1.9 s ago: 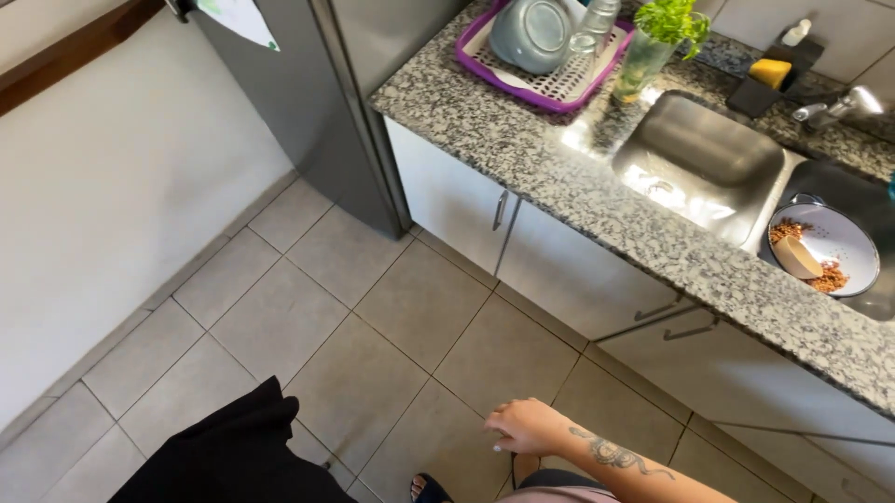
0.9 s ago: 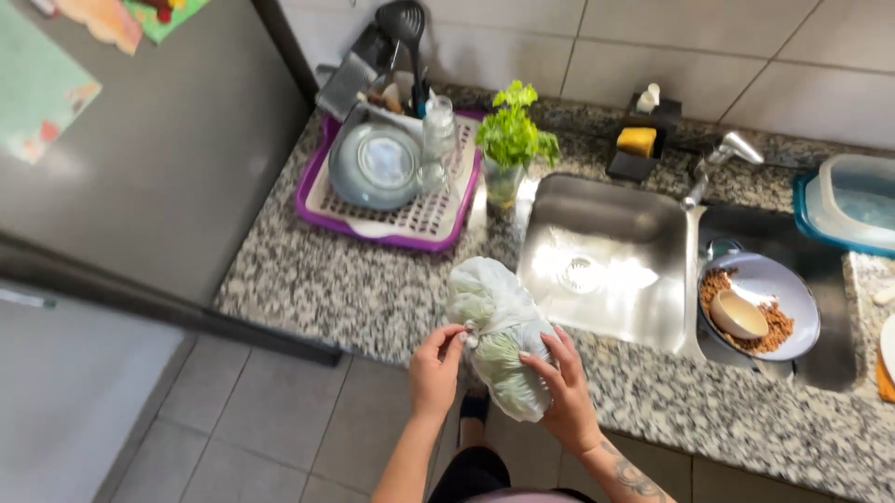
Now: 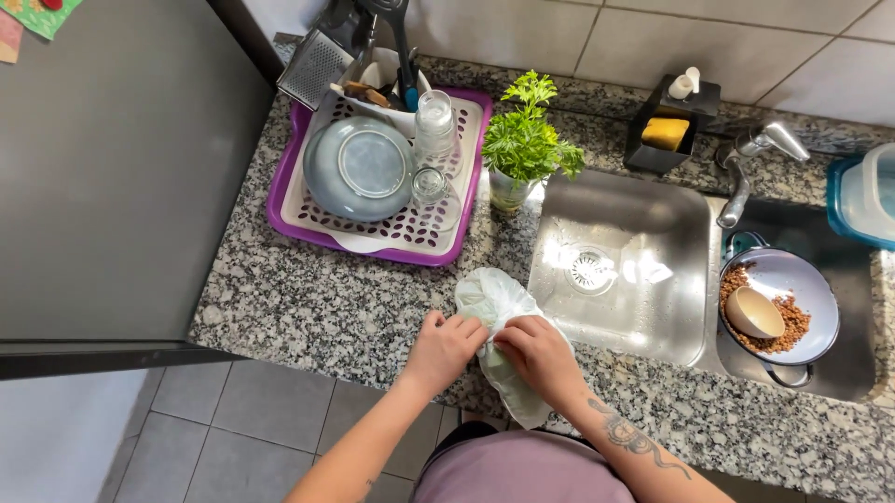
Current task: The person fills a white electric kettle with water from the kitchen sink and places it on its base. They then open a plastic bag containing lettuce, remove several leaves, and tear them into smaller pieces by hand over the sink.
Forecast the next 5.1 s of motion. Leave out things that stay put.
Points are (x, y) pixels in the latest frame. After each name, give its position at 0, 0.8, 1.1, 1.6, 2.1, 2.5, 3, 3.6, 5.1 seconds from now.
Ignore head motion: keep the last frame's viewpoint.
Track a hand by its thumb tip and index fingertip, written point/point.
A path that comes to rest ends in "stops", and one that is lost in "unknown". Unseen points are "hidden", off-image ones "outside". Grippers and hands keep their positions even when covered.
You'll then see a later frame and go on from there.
white plastic bag: (506, 335) (488, 365) (487, 368) (489, 367) (492, 369) (486, 371) (486, 369) (490, 368) (484, 363)
left hand: (475, 337)/(473, 338) (471, 352)/(469, 355) (467, 352)/(465, 354) (471, 352)/(469, 348) (468, 349)/(468, 354) (467, 364)/(459, 361) (467, 362)/(466, 365) (475, 360)/(472, 356) (465, 348)/(456, 348)
right hand: (500, 342)/(500, 341) (487, 359)/(487, 357) (482, 363)/(484, 359) (487, 364)/(487, 360) (490, 362)/(491, 359) (479, 367)/(487, 366) (487, 368)/(488, 363) (485, 366)/(482, 357) (497, 363)/(493, 357)

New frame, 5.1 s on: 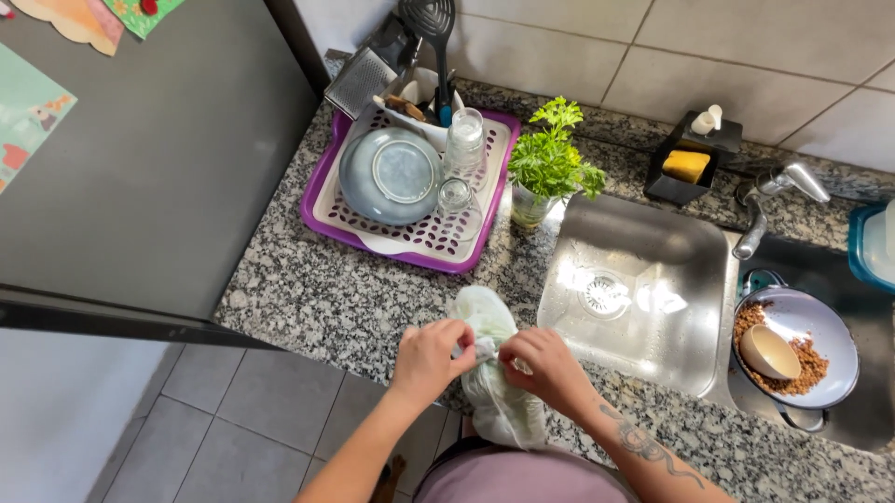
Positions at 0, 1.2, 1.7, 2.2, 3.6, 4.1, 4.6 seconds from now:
white plastic bag: (492, 366) (513, 339) hidden hidden hidden hidden (457, 315)
right hand: (504, 368)/(501, 360) (575, 387)/(585, 339) (656, 450)/(643, 398) outside outside outside outside

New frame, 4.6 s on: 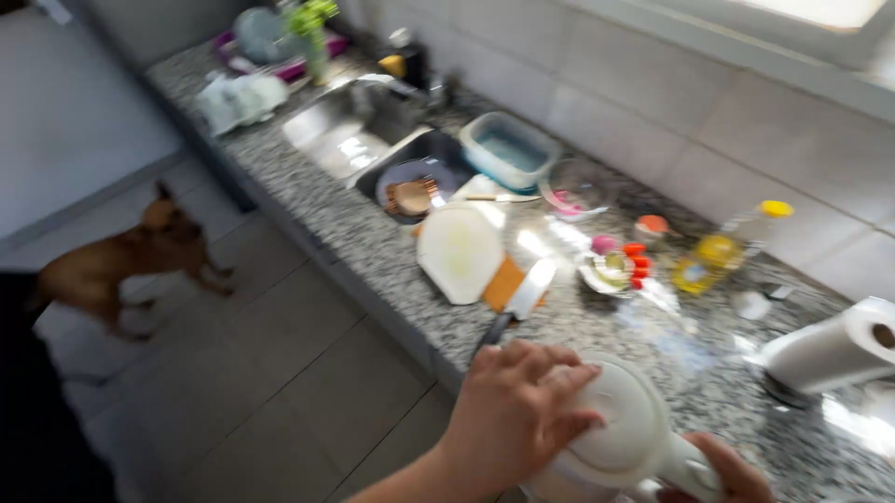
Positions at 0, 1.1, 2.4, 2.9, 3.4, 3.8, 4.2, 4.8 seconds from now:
white electric kettle: (604, 447) (357, 136) (356, 104) (348, 94) (345, 83) stops
round white kettle lid: (604, 412) (306, 104) hidden (278, 139) stops
chrome lever faucet: (427, 92) (427, 92) (420, 78) (395, 44) stops
left hand: (597, 418)/(595, 368) (297, 134)/(299, 71) (438, 64)/(442, 65) (328, 122)/(326, 133) (329, 124)/(323, 124) (325, 117)/(321, 124) stops
right hand: (619, 484)/(636, 446) (378, 159)/(380, 141) (346, 120)/(357, 116) (342, 110)/(356, 107) (341, 103)/(347, 99) stops

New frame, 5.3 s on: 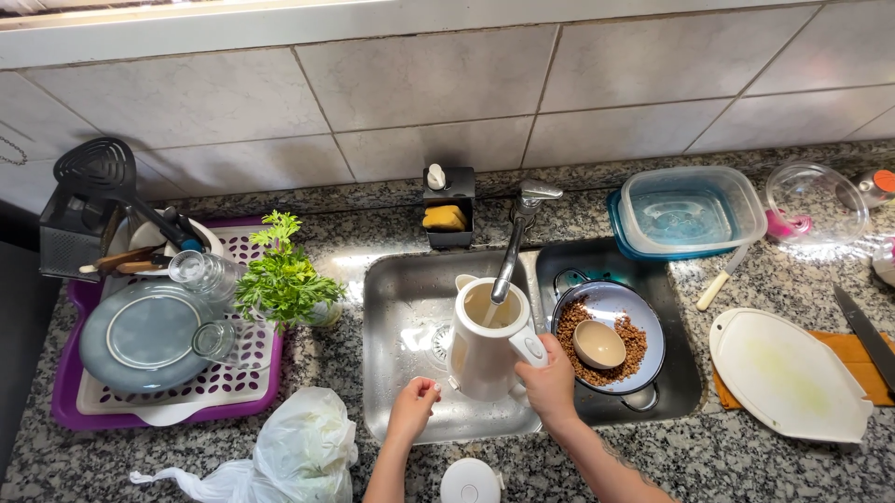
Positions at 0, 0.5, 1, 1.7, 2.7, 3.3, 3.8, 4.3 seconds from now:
white electric kettle: (489, 340) (490, 342) (491, 343) (496, 334) (488, 377) outside outside outside
round white kettle lid: (470, 485) (470, 485) (470, 485) hidden (472, 486) (487, 476) outside outside
left hand: (437, 386)/(438, 394) (437, 387)/(438, 394) (437, 387)/(438, 392) (555, 239)/(544, 194) (475, 495)/(471, 477) (496, 495)/(472, 450) outside outside
right hand: (519, 368)/(523, 354) (520, 371)/(523, 356) (521, 371)/(525, 359) (520, 368)/(523, 350) (545, 411)/(543, 391) outside outside outside

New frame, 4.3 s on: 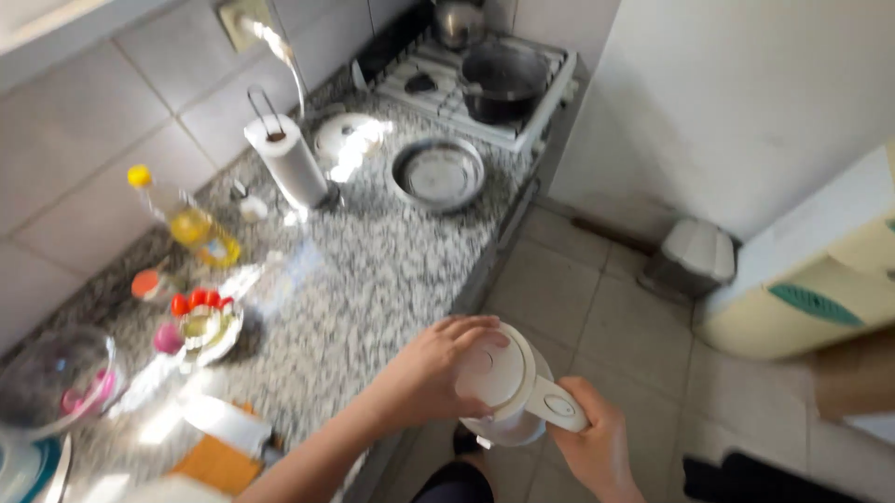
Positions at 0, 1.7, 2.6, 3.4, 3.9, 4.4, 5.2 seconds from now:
white electric kettle: (506, 391) (346, 86) hidden hidden hidden hidden hidden
round white kettle lid: (489, 367) (329, 66) hidden hidden hidden hidden hidden
left hand: (485, 416)/(502, 343) (458, 229)/(454, 243) unknown
right hand: (544, 415)/(545, 398) (377, 68)/(367, 55) outside outside outside unknown

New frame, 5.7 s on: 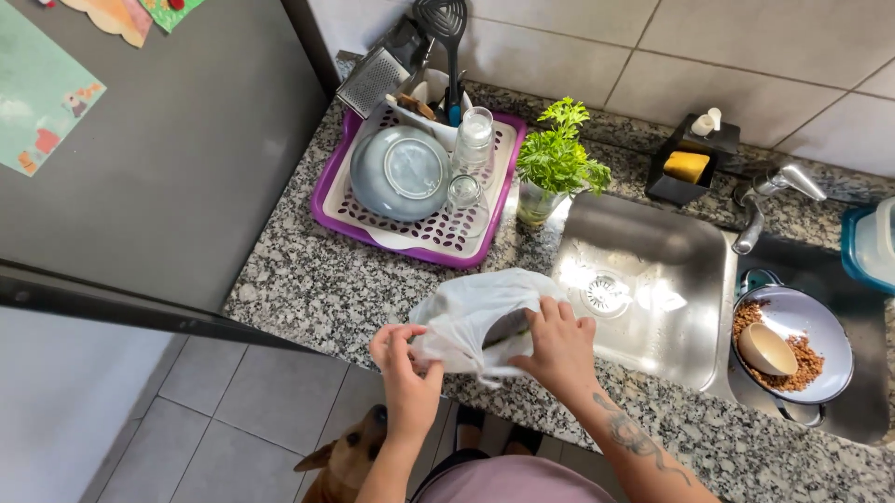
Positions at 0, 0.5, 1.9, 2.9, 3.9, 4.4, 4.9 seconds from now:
white plastic bag: (482, 319) (472, 325) (468, 329) (445, 331) stops
plastic-wrapped broccoli: hidden hidden (469, 301) (630, 343) (500, 274) stops
bunch of green lettuce leaves: hidden (467, 341) (467, 341) (479, 324) (410, 285) (399, 293) (416, 296)
left hand: (437, 362)/(427, 338) (428, 397)/(437, 389) (438, 352)/(425, 269) (456, 328)/(454, 318) (397, 296)/(393, 289) (395, 288)/(402, 280) (403, 282)/(421, 279)
right hand: (508, 362)/(527, 318) (522, 361)/(511, 323) (498, 334)/(495, 282) (639, 359)/(629, 324) (492, 320)/(501, 270) (453, 292)/(447, 274) (458, 301)/(465, 290)

